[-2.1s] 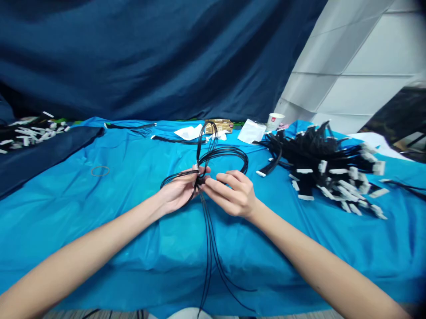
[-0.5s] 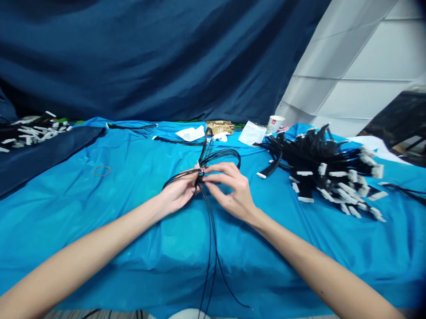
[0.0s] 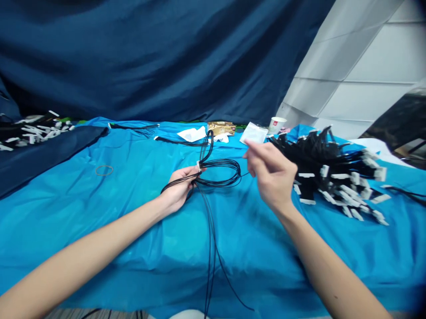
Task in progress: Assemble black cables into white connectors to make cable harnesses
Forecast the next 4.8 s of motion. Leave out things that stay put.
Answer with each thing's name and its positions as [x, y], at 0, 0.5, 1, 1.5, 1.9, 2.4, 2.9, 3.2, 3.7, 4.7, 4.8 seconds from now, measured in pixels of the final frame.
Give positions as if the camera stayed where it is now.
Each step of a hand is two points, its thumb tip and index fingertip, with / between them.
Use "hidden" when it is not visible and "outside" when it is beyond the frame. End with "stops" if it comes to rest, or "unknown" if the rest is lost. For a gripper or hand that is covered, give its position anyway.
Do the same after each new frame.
right hand: [252, 154]/[243, 142] [224, 177]/[218, 177] [222, 177]/[218, 177] [222, 177]/[218, 177] [218, 179]/[217, 179] [218, 178]/[214, 175] [205, 197]/[203, 198] [209, 191]/[202, 190] [267, 145]/[263, 130] [217, 180]/[216, 182] [217, 180]/[217, 182]

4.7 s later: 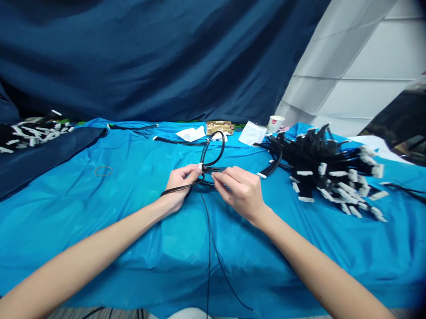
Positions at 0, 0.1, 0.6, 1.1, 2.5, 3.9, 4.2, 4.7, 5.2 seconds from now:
black cable harness with white connectors: [204, 175] [204, 175] [204, 176] [204, 176] [197, 172] [202, 175] [202, 175] [204, 175] [195, 171]
left hand: [202, 170]/[204, 174] [203, 169]/[204, 174] [203, 171]/[205, 173] [204, 170]/[207, 171] [197, 167]/[200, 163] [201, 168]/[203, 176] [203, 168]/[205, 175] [204, 170]/[207, 173] [195, 165]/[196, 164]
right hand: [215, 179]/[214, 181] [215, 179]/[215, 181] [215, 178]/[215, 182] [214, 180]/[215, 184] [201, 192]/[198, 192] [218, 178]/[213, 177] [218, 178]/[215, 178] [215, 178]/[213, 181] [204, 197]/[194, 195]

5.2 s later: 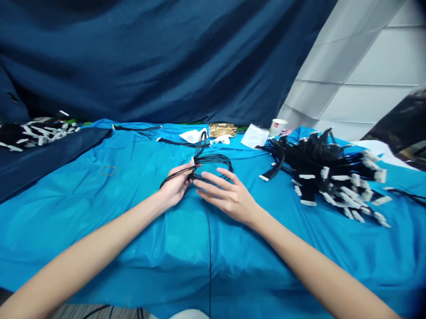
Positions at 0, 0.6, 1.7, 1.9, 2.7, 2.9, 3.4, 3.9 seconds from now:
black cable harness with white connectors: [198, 172] [202, 175] [208, 178] [208, 178] [210, 179] [210, 179] [216, 184] [230, 184]
left hand: [198, 166]/[199, 165] [198, 165]/[199, 172] [207, 172]/[208, 173] [207, 172]/[209, 173] [209, 173]/[211, 174] [208, 172]/[211, 173] [208, 176]/[210, 168] [217, 192]/[219, 173]
right hand: [207, 197]/[197, 196] [250, 154]/[248, 144] [215, 180]/[213, 186] [216, 179]/[213, 186] [215, 180]/[212, 186] [220, 176]/[218, 166] [227, 168]/[223, 169] [263, 143]/[255, 146]

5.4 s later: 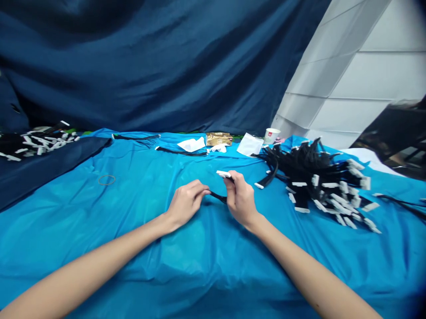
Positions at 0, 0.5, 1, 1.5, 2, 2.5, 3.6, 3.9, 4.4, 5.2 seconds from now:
black cable harness with white connectors: [218, 197] [215, 198] [212, 194] [215, 184] [217, 187] [215, 182] [220, 187] [222, 184] [233, 172] [233, 171]
left hand: [208, 192]/[211, 192] [207, 185]/[210, 187] [199, 178]/[202, 178] [196, 180]/[200, 179] [211, 194]/[220, 186] [194, 170]/[201, 166] [216, 204]/[219, 205] [209, 188]/[216, 198] [211, 203]/[205, 196] [208, 194]/[203, 188]
right hand: [226, 182]/[221, 178] [220, 177]/[218, 179] [222, 171]/[218, 173] [222, 174]/[224, 175] [236, 162]/[234, 166] [234, 167]/[232, 168] [231, 165]/[228, 164] [225, 173]/[223, 170] [235, 164]/[237, 161] [235, 165]/[237, 159]

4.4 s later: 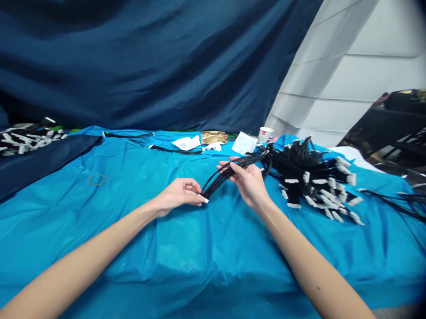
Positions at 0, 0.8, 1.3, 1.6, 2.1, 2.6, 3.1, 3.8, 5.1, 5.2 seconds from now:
black cable harness with white connectors: [228, 170] [228, 169] [229, 169] [229, 169] [229, 168] [230, 168] [227, 173] [213, 186] [210, 202] [210, 202]
left hand: [207, 201]/[200, 194] [204, 192]/[199, 186] [203, 191]/[199, 188] [203, 191]/[199, 188] [201, 188]/[200, 186] [205, 192]/[202, 189] [208, 203]/[209, 194] [203, 194]/[203, 191] [190, 170]/[189, 168] [189, 170]/[188, 167]
right hand: [230, 161]/[231, 159] [230, 162]/[232, 156] [229, 163]/[230, 158] [229, 163]/[230, 158] [230, 163]/[230, 158] [232, 162]/[232, 157] [228, 163]/[229, 161] [214, 174]/[212, 173] [200, 203]/[198, 205] [201, 203]/[198, 205]

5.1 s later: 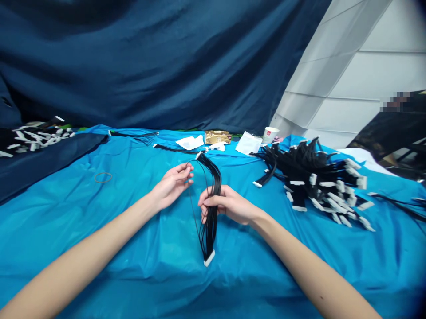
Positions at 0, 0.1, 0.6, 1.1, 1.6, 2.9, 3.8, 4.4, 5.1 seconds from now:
black cable harness with white connectors: [213, 202] [213, 202] [212, 200] [210, 199] [209, 197] [215, 198] [226, 186] [220, 193] [224, 191]
left hand: [193, 170]/[192, 167] [193, 170]/[192, 166] [194, 168]/[191, 164] [196, 170]/[195, 164] [196, 172]/[193, 161] [195, 172]/[195, 162] [195, 170]/[195, 159] [210, 197]/[210, 203] [206, 191]/[198, 198]
right hand: [203, 203]/[201, 205] [204, 203]/[201, 205] [203, 203]/[199, 206] [199, 200]/[197, 205] [198, 200]/[196, 205] [205, 194]/[200, 198] [220, 172]/[217, 174] [213, 180]/[209, 179] [219, 175]/[214, 175]

